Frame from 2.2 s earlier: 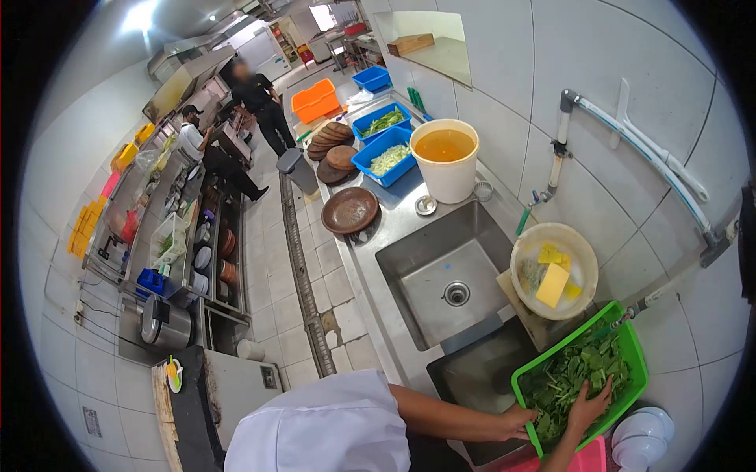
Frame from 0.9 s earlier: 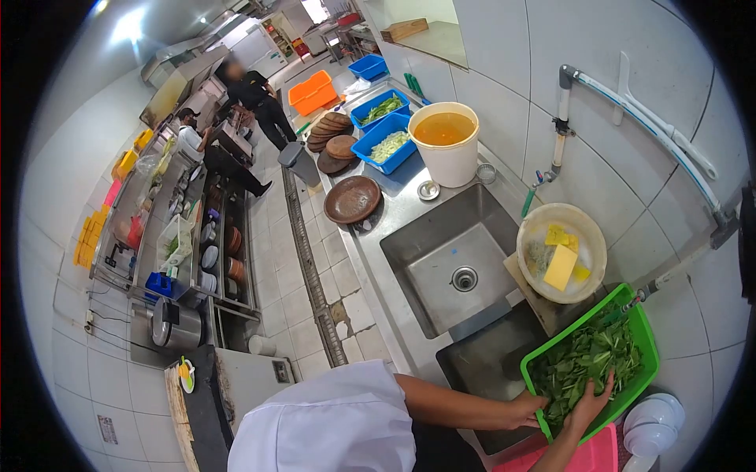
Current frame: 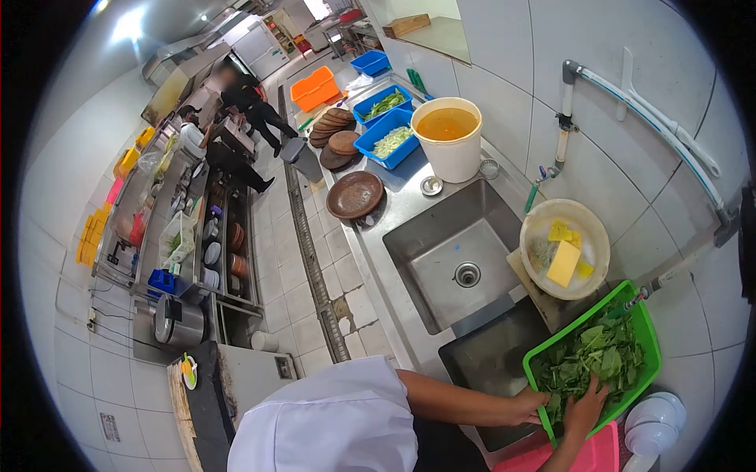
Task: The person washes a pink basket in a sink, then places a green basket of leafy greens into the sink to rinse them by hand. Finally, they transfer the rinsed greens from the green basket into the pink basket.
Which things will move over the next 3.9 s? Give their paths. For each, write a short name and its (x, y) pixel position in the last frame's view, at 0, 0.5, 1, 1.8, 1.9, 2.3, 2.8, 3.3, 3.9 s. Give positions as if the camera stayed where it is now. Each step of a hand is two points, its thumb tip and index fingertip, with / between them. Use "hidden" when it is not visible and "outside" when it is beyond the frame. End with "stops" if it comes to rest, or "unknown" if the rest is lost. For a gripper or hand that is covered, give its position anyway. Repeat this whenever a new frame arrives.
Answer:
right hand: (578, 396)/(600, 369) (567, 385)/(590, 369) (597, 366)/(607, 361) (589, 336)/(596, 333) (598, 337)/(608, 329) (599, 344)/(620, 335) (602, 365)/(624, 358) (560, 413)/(590, 400) (578, 400)/(593, 380)

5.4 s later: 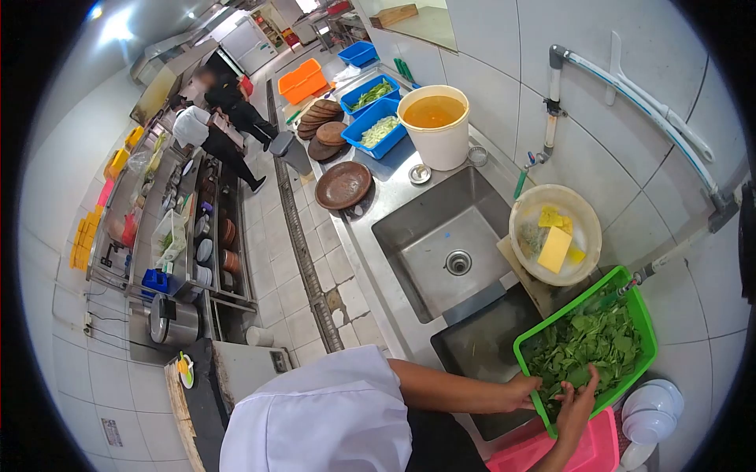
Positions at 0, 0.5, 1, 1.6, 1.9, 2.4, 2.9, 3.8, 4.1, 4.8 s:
right hand: (574, 386)/(577, 374) (584, 375)/(588, 372) (579, 376)/(589, 368) (579, 381)/(579, 373) (591, 348)/(602, 336) (575, 342)/(591, 330) (551, 342)/(569, 321) (556, 371)/(592, 351) (591, 341)/(617, 327) (630, 314)/(639, 300)

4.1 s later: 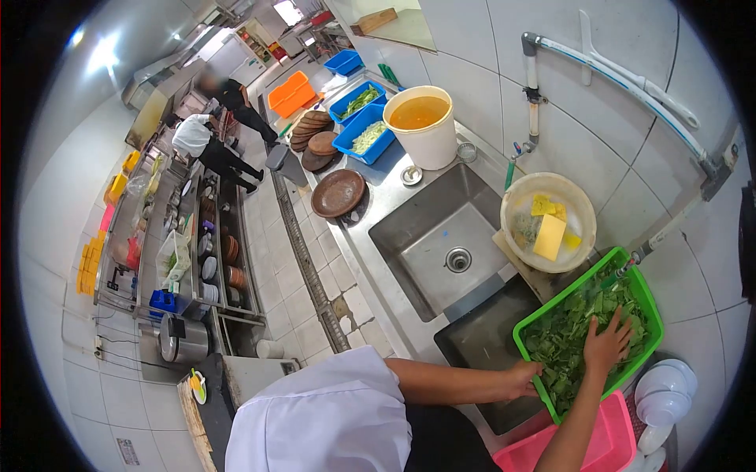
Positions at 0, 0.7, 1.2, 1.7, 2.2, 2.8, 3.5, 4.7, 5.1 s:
green plastic basket: (588, 332) (589, 332) (588, 335) (588, 337) (585, 328) (585, 335) (583, 334) (575, 336) (562, 348)
chopped leafy greens: (586, 334) (583, 336) (584, 341) (585, 342) (584, 334) (584, 339) (582, 337) (574, 339) (560, 351)
left hand: (542, 370)/(543, 369) (544, 373)/(547, 368) (544, 368)/(543, 368) (543, 371)/(542, 369) (541, 369)/(539, 370) (543, 367)/(543, 367) (539, 369)/(540, 366) (525, 370)/(524, 368) (508, 380)/(509, 378)
right hand: (594, 326)/(620, 310) (631, 295)/(639, 279) (634, 254)/(639, 258) (644, 302)/(653, 290) (645, 305)/(654, 291) (647, 306)/(651, 285) (646, 304)/(652, 296) (641, 307)/(647, 300) (634, 324)/(641, 317)

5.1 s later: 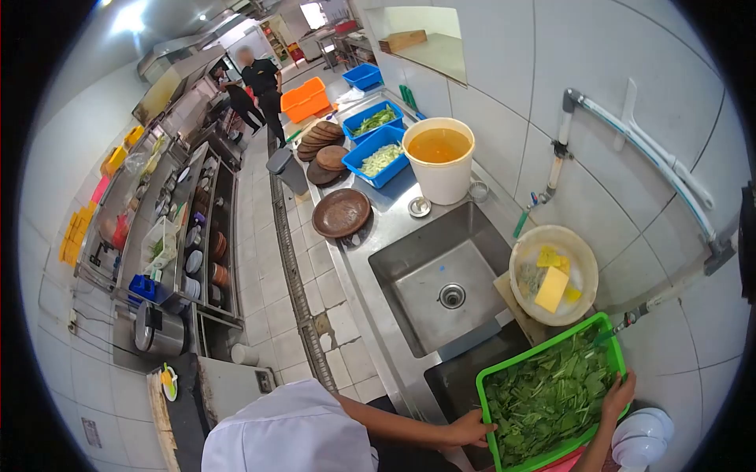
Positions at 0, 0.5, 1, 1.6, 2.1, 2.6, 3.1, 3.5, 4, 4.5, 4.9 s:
green plastic basket: (552, 395) (530, 411) (474, 413) (440, 402) (398, 373) (375, 366) (372, 370) (375, 373) (389, 372) (397, 372) (402, 373)
chopped leafy greens: (549, 398) (527, 413) (472, 414) (437, 400) (395, 374) (375, 369) (372, 372) (374, 375) (387, 372) (395, 372) (400, 372)
left hand: (498, 423)/(498, 421) (467, 428)/(469, 424) (411, 413)/(412, 413) (385, 366)/(390, 366) (363, 331)/(359, 328) (355, 323)/(344, 318) (360, 306)/(350, 315) (361, 304)/(352, 314) (385, 299)/(376, 303) stops
right hand: (621, 375)/(628, 369) (604, 398)/(612, 393) (563, 423)/(573, 423) (505, 445)/(509, 444) (440, 444)/(444, 440) (411, 442)/(412, 441) (405, 437)/(407, 436) (407, 438)/(408, 433) (411, 436)/(415, 436) (448, 431)/(443, 441) (482, 343)/(472, 330)

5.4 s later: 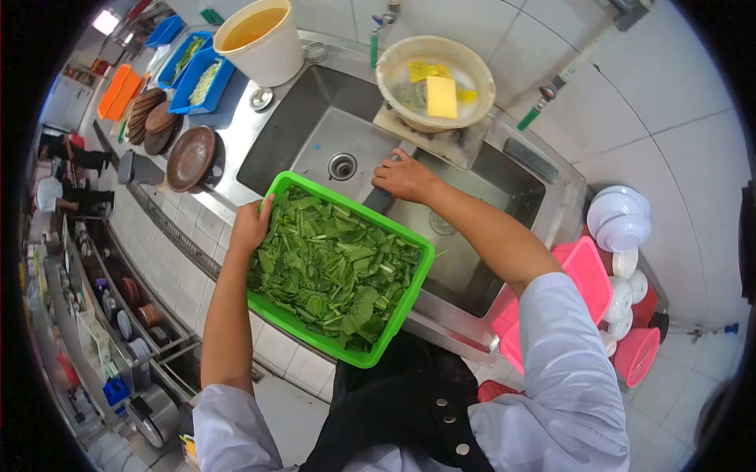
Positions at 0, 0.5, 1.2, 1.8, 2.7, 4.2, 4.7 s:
green plastic basket: (337, 268) (338, 268) (339, 266) (339, 264) (323, 267) (334, 266) (321, 270)
chopped leafy greens: (334, 269) (335, 270) (337, 267) (336, 268) (325, 266) (347, 257) (333, 260)
grey sharpening stone: (385, 192) (464, 185) (527, 158) stops
left hand: (274, 195)/(267, 211) (275, 192)/(266, 210) (276, 190)/(267, 207) (274, 193)/(267, 208) (280, 190)/(277, 200) unknown
right hand: (394, 189)/(380, 184) (474, 203)/(476, 179) (541, 153)/(550, 140) (468, 278)/(477, 278) (400, 313)/(413, 308) (418, 279)/(432, 266) (372, 273)/(391, 254)

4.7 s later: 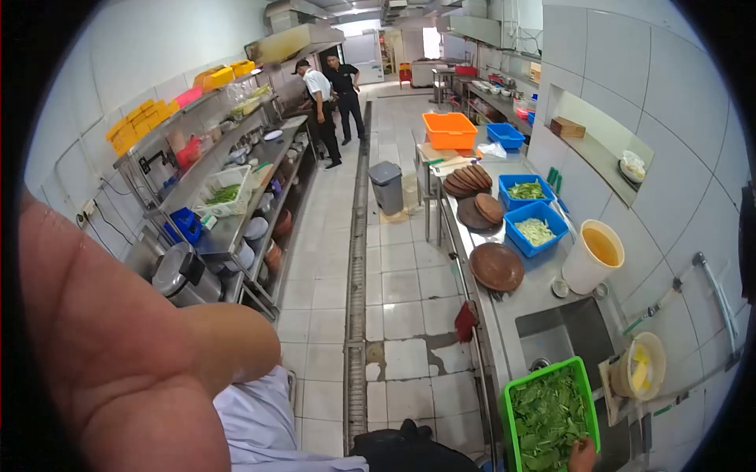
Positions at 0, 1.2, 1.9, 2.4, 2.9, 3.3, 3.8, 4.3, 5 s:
chopped leafy greens: (550, 421) (561, 408) (547, 424) (555, 427) (551, 424) (556, 417) (557, 418) (557, 421) (567, 417)
right hand: (573, 441)/(580, 438) (551, 435)/(574, 425) (561, 435)/(575, 423) (570, 433)/(577, 426) (580, 414)/(575, 419) (574, 422)/(583, 413) (570, 447)/(586, 436) (567, 440)/(579, 448) (573, 435)/(569, 442)

